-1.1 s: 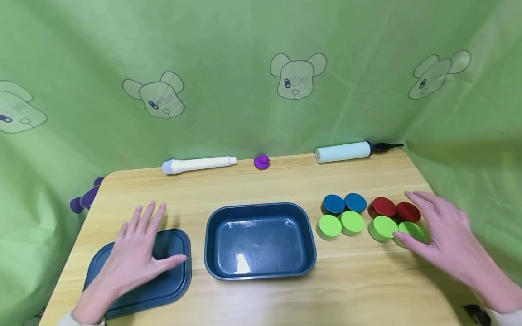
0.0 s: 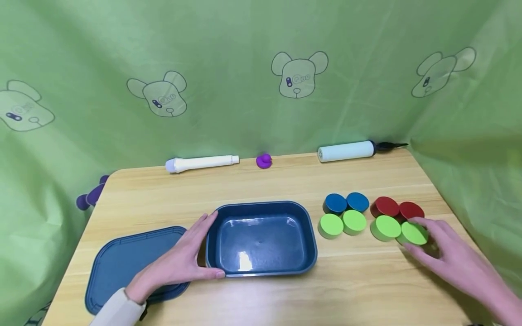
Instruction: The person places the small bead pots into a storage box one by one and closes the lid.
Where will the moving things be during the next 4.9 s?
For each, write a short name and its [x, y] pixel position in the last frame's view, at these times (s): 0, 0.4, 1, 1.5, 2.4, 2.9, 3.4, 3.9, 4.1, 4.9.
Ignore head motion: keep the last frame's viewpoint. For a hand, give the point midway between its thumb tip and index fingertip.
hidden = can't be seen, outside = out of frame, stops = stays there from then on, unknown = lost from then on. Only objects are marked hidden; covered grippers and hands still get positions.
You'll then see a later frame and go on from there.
green bead pot: [413, 235] [413, 235] [429, 226] [409, 214] [349, 210] [323, 213] [291, 215] [272, 218] [265, 222] [242, 227]
right hand: [417, 233] [416, 233] [435, 224] [417, 213] [360, 208] [333, 210] [302, 213] [283, 216] [275, 219] [253, 226]

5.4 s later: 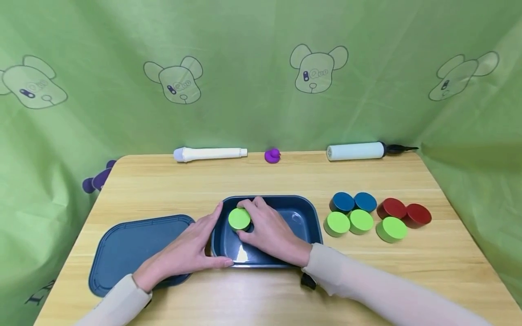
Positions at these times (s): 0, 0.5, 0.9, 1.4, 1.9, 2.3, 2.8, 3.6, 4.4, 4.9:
right hand: [250, 218] [250, 217] [252, 216] [252, 215] [254, 212] [265, 211] [291, 204] [343, 202] [393, 205] [410, 211]

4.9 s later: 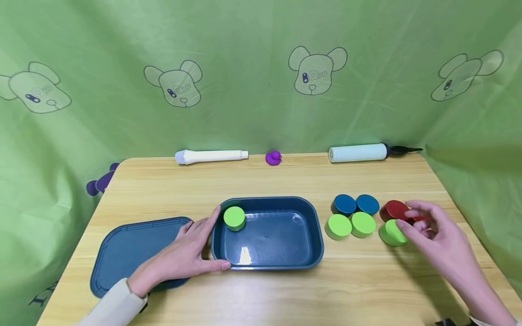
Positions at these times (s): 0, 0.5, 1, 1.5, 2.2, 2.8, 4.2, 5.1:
green bead pot: [394, 233] [394, 233] [395, 234] [395, 233] [394, 235] [390, 236] [370, 212] [323, 210]
right hand: [412, 213] [407, 228] [406, 229] [403, 229] [401, 229] [400, 230] [382, 211] [333, 209]

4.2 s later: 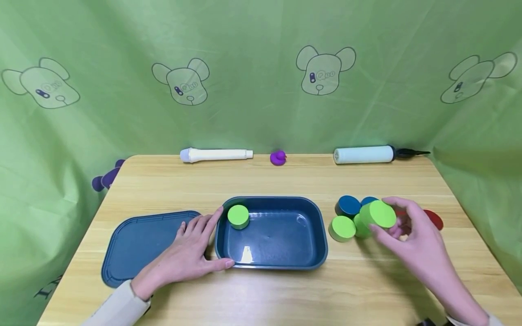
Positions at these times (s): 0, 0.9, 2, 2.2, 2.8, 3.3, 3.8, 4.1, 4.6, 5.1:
green bead pot: [378, 215] [329, 211] [287, 216] [280, 216] [268, 218] [266, 218] stops
right hand: [388, 213] [338, 211] [298, 215] [291, 215] [278, 218] [278, 218] [280, 217] stops

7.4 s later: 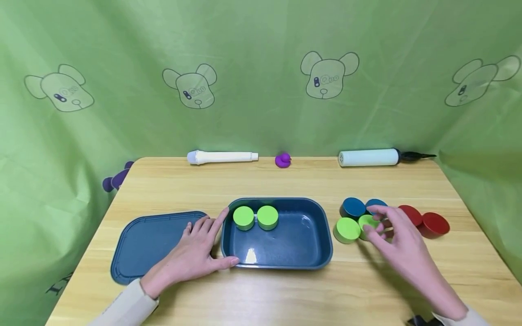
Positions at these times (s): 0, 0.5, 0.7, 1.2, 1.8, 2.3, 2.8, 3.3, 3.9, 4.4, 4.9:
green bead pot: [370, 227] [370, 227] [370, 227] [370, 227] [372, 228] [374, 231] [385, 227] [382, 221] [371, 216] [353, 213] [340, 212]
right hand: [376, 217] [381, 221] [380, 222] [378, 222] [379, 225] [382, 230] [393, 225] [390, 218] [380, 213] [363, 211] [348, 212]

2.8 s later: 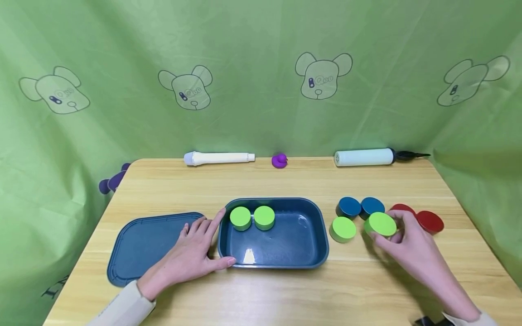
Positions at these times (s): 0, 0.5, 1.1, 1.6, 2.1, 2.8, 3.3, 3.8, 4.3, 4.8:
green bead pot: [380, 225] [377, 219] [366, 214] [348, 212] [335, 211] [308, 217] [295, 216] [286, 218] [283, 218] [282, 217]
right hand: [389, 223] [385, 217] [375, 212] [358, 210] [344, 211] [319, 215] [305, 214] [297, 214] stops

